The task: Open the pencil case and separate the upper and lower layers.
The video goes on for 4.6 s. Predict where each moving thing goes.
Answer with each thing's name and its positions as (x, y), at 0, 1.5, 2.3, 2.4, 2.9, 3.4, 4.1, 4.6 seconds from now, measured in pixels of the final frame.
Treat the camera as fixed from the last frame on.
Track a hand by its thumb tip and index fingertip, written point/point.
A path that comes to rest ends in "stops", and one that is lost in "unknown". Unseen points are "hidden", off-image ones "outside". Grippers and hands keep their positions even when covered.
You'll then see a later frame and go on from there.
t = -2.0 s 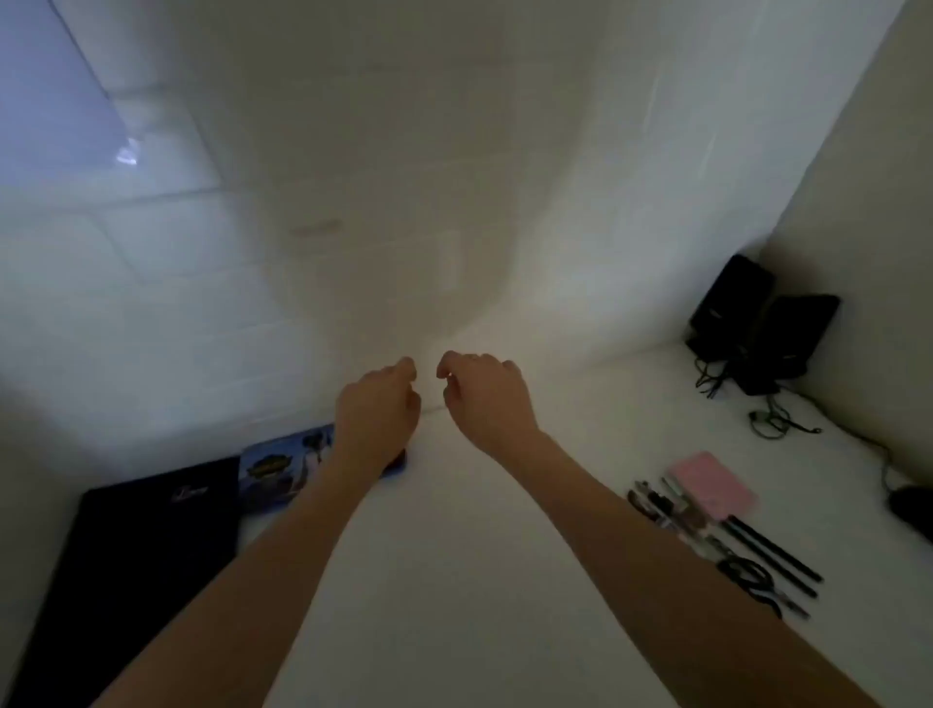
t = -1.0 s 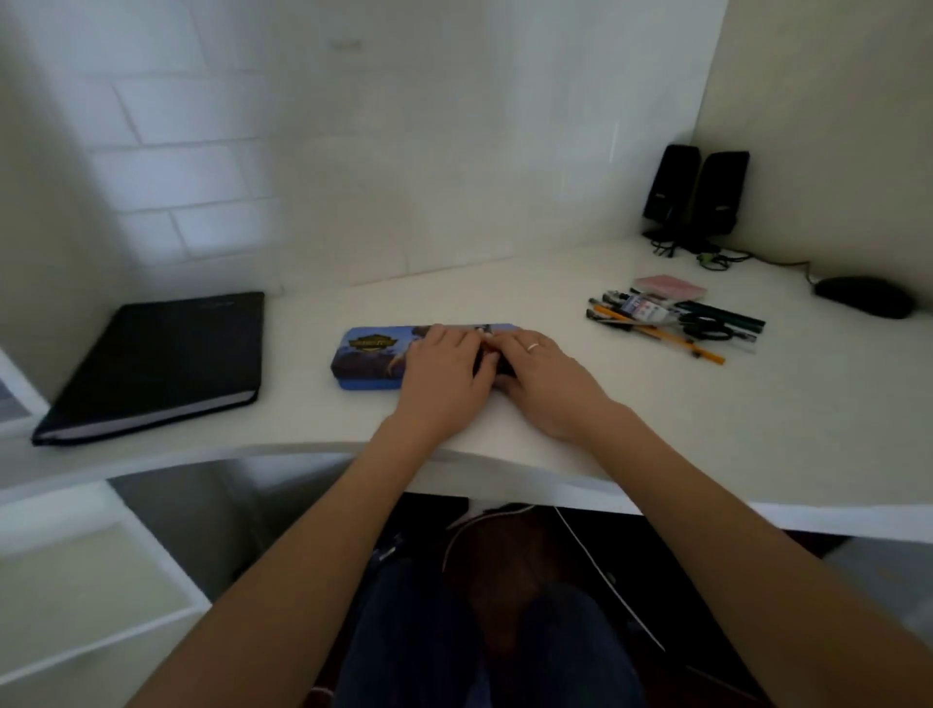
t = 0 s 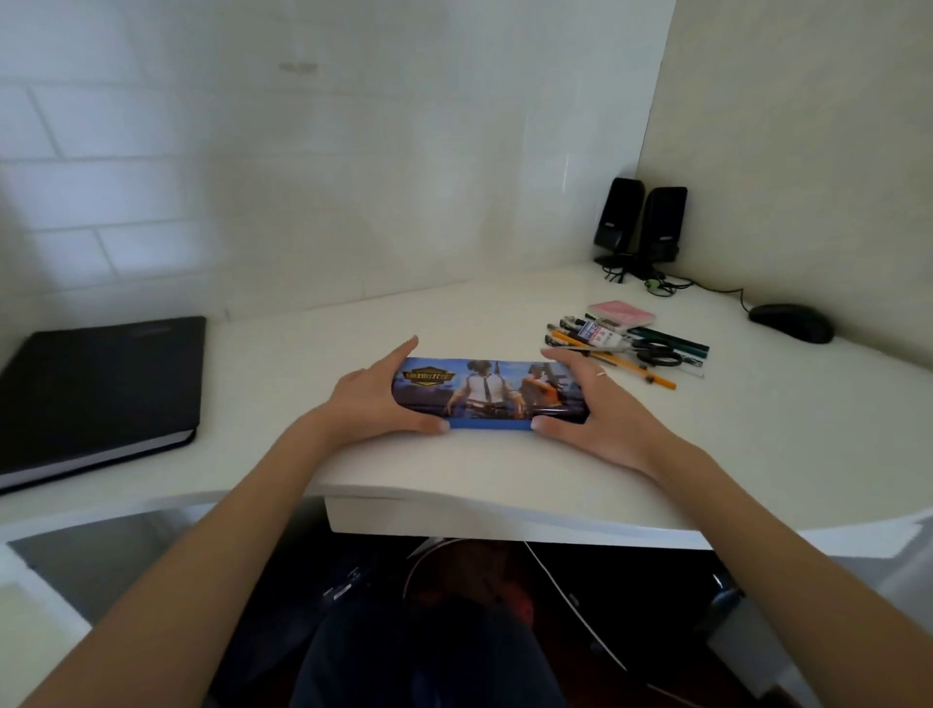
blue hinged pencil case: (490, 393) (483, 373) (461, 363) (460, 363) (458, 361) (458, 359) (458, 360) (382, 322)
blue pencil case tray: hidden (484, 390) (472, 378) (471, 377) (468, 374) (468, 372) (475, 320) (476, 390)
left hand: (451, 421)/(421, 337) (446, 427)/(415, 360) (442, 415)/(398, 356) (444, 417)/(398, 356) (446, 412)/(395, 356) (445, 411)/(394, 355) (446, 403)/(392, 353) (396, 354)/(331, 339)
right hand: (529, 419)/(538, 354) (549, 348)/(542, 345) (505, 397)/(517, 394) (504, 396)/(515, 395) (512, 389)/(506, 390) (512, 384)/(511, 384) (527, 353)/(525, 357) (511, 401)/(518, 408)

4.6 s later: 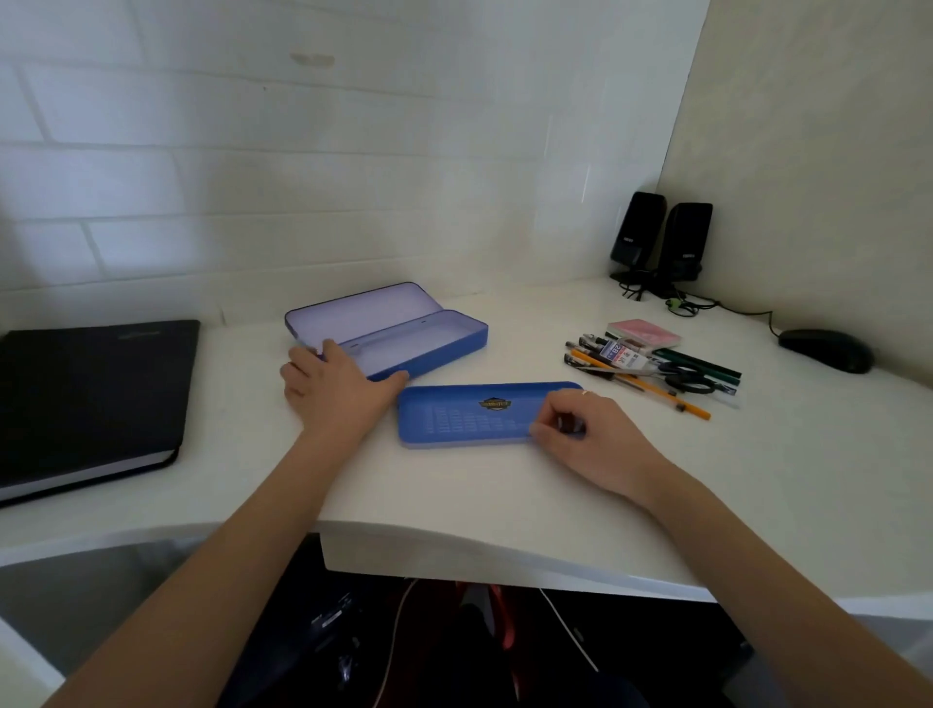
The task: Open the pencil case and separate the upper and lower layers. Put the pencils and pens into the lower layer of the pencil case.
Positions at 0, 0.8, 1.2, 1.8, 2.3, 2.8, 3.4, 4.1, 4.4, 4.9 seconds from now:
blue pencil case tray: (493, 413) (565, 395) (564, 401) (551, 413) stops
orange pencil: (637, 382) (637, 382) (617, 359) (589, 335) (543, 376) (553, 381) (555, 385) (557, 390) (554, 389) (548, 389)
white pencil: (695, 391) (695, 391) (695, 391) (695, 391) (695, 391) hidden hidden (637, 362) (614, 335) (548, 375)
left hand: (404, 369)/(334, 350) (535, 419)/(533, 365) (529, 424)/(536, 366) (510, 363)/(517, 341) (520, 395)/(531, 368) (495, 380)/(515, 371) (502, 379)/(520, 373) (505, 386)/(521, 376) (494, 384)/(518, 374) (461, 389)/(487, 356)
right hand: (531, 427)/(540, 435) (630, 373)/(628, 374) (629, 377)/(627, 362) (602, 354)/(595, 350) (564, 393)/(547, 386) (643, 344)/(635, 336) (671, 343)/(663, 345) (671, 375)/(658, 371) (652, 349)/(642, 342) (595, 375)/(587, 370)

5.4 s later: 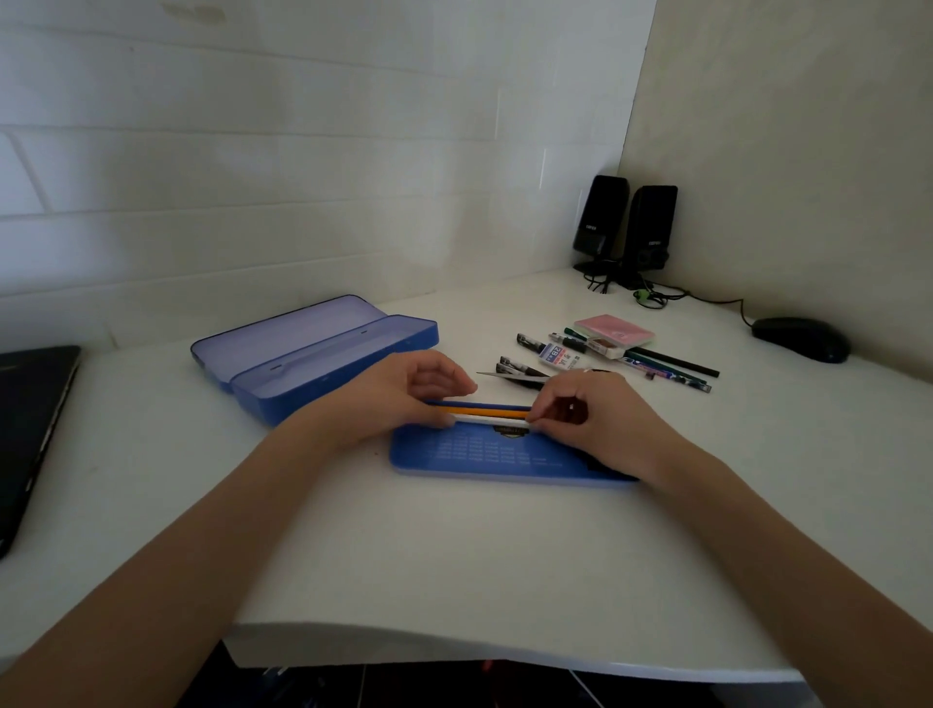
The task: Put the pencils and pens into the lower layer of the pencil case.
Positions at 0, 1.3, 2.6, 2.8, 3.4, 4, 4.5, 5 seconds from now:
green pencil: (631, 356) (631, 356) (640, 367) (619, 333) (530, 402) (522, 428) stops
right hand: (530, 426)/(528, 424) (592, 410)/(587, 408) (666, 371)/(655, 369) (667, 356)/(648, 357) (604, 383)/(583, 387) (554, 427)/(572, 426) (561, 419)/(566, 418) (675, 365)/(662, 356)

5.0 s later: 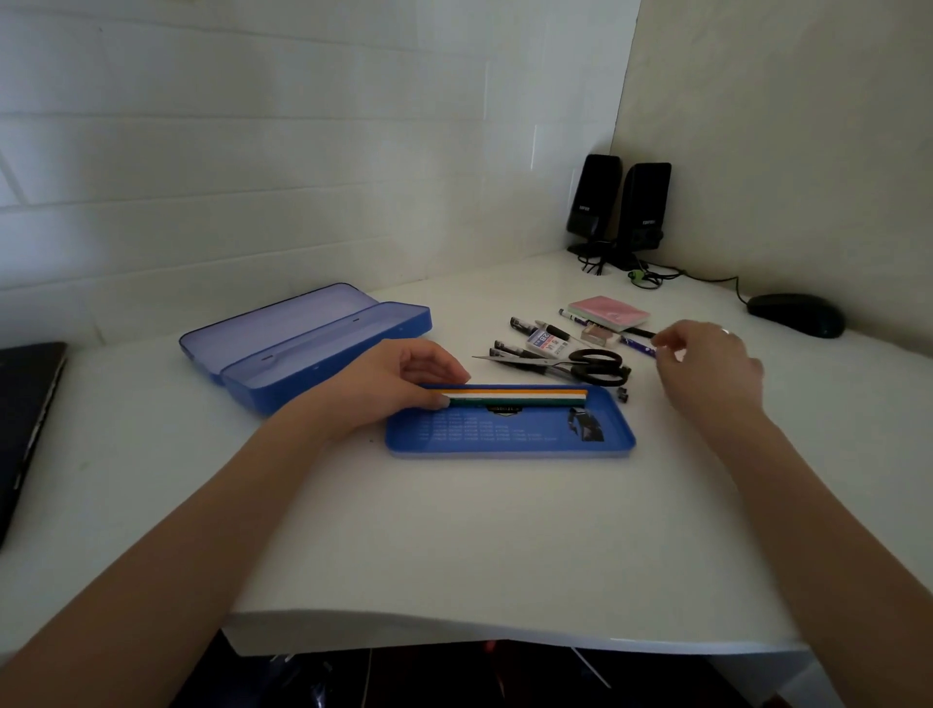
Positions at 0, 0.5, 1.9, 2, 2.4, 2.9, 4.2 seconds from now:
blue patterned pencil: (636, 345) (635, 354) (507, 366) (500, 367) (511, 404) (499, 404) (512, 404)
right hand: (670, 344)/(657, 336) (669, 365)/(646, 342) (585, 352)/(575, 332) (581, 358)/(570, 339) (589, 372)/(575, 352) (563, 398)/(558, 391) (660, 338)/(656, 323)

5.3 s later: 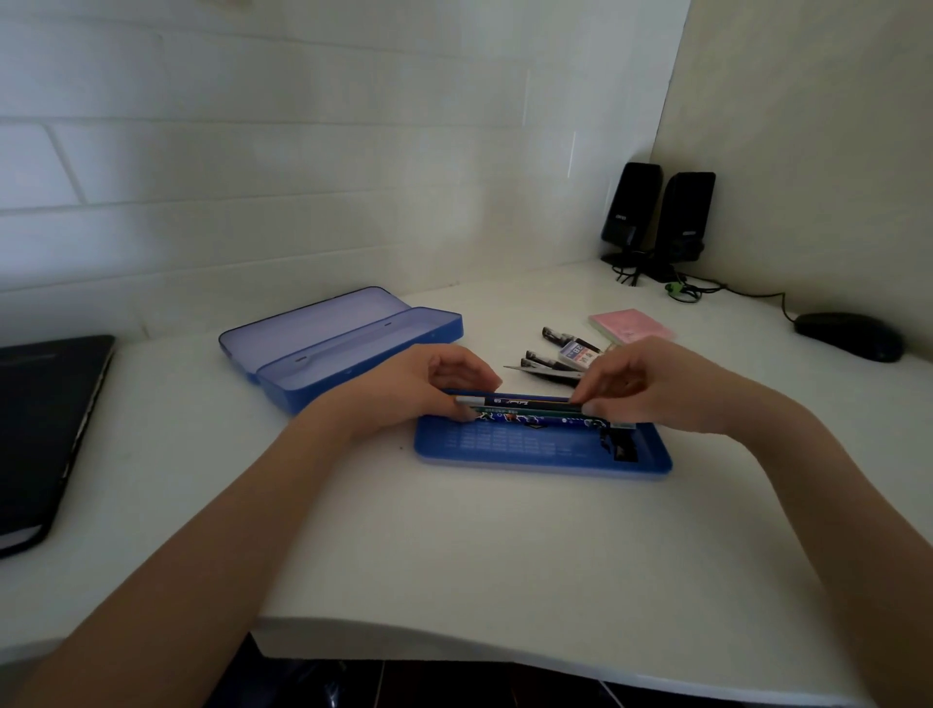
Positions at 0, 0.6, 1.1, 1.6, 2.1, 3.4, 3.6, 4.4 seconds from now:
black pencil: (542, 406) (525, 430) (536, 427) stops
black-handled scissors: (566, 374) (566, 374) (566, 374) (566, 374) (607, 364) (617, 388) stops
clear pen with black grip: (564, 343) (564, 343) (564, 343) (564, 343) (564, 343) (564, 343) (596, 359) (557, 350)
right hand: (577, 408)/(569, 409) (548, 439)/(556, 436) (568, 408)/(582, 403) (576, 374)/(578, 375) (609, 369)/(604, 352) (635, 376)/(633, 368) (634, 375)/(638, 366) (605, 349)/(600, 348)

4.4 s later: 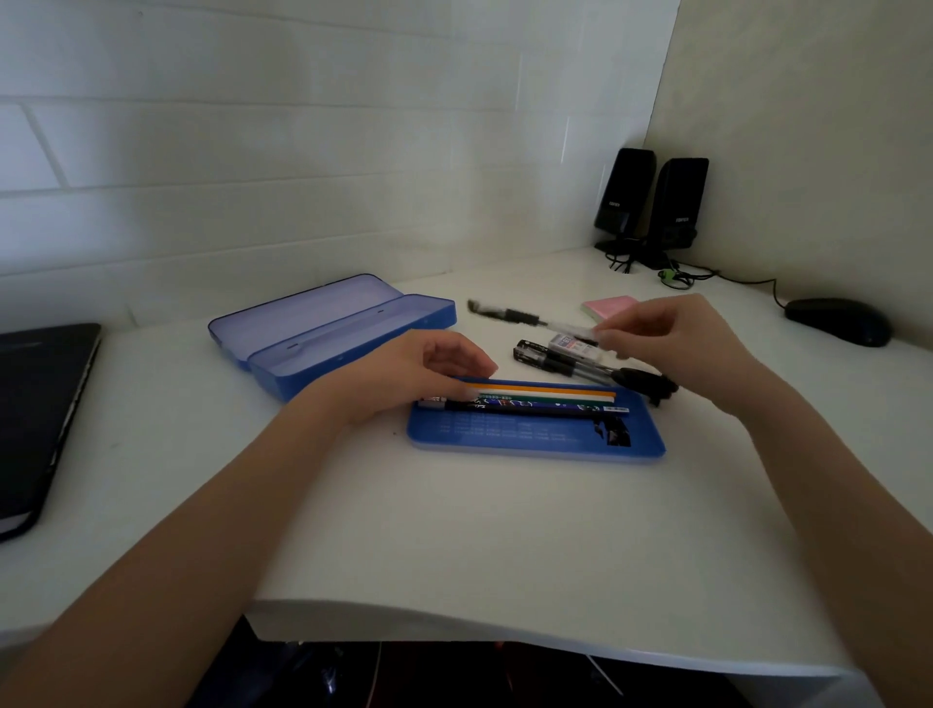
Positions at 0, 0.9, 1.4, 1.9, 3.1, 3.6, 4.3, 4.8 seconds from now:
clear pen with black grip: (550, 324) (530, 371) (533, 372) (524, 365) (510, 408) (508, 410) (508, 420) (513, 417)
clear pen with black grip: hidden (606, 341) (603, 343) (538, 378) (518, 383) (520, 382) (517, 371) (514, 387)
left hand: (476, 397)/(492, 371) (485, 377)/(491, 363) (483, 376)/(490, 363) (473, 365)/(479, 354) (487, 410)/(499, 369) (484, 411)/(499, 371) (471, 424)/(495, 372) (470, 398)/(492, 379)
right hand: (598, 333)/(593, 333) (627, 359)/(623, 361) (633, 357)/(631, 362) (567, 389)/(566, 388) (541, 377)/(552, 376) (558, 372)/(553, 374) (565, 360)/(560, 354) (562, 371)/(560, 370)

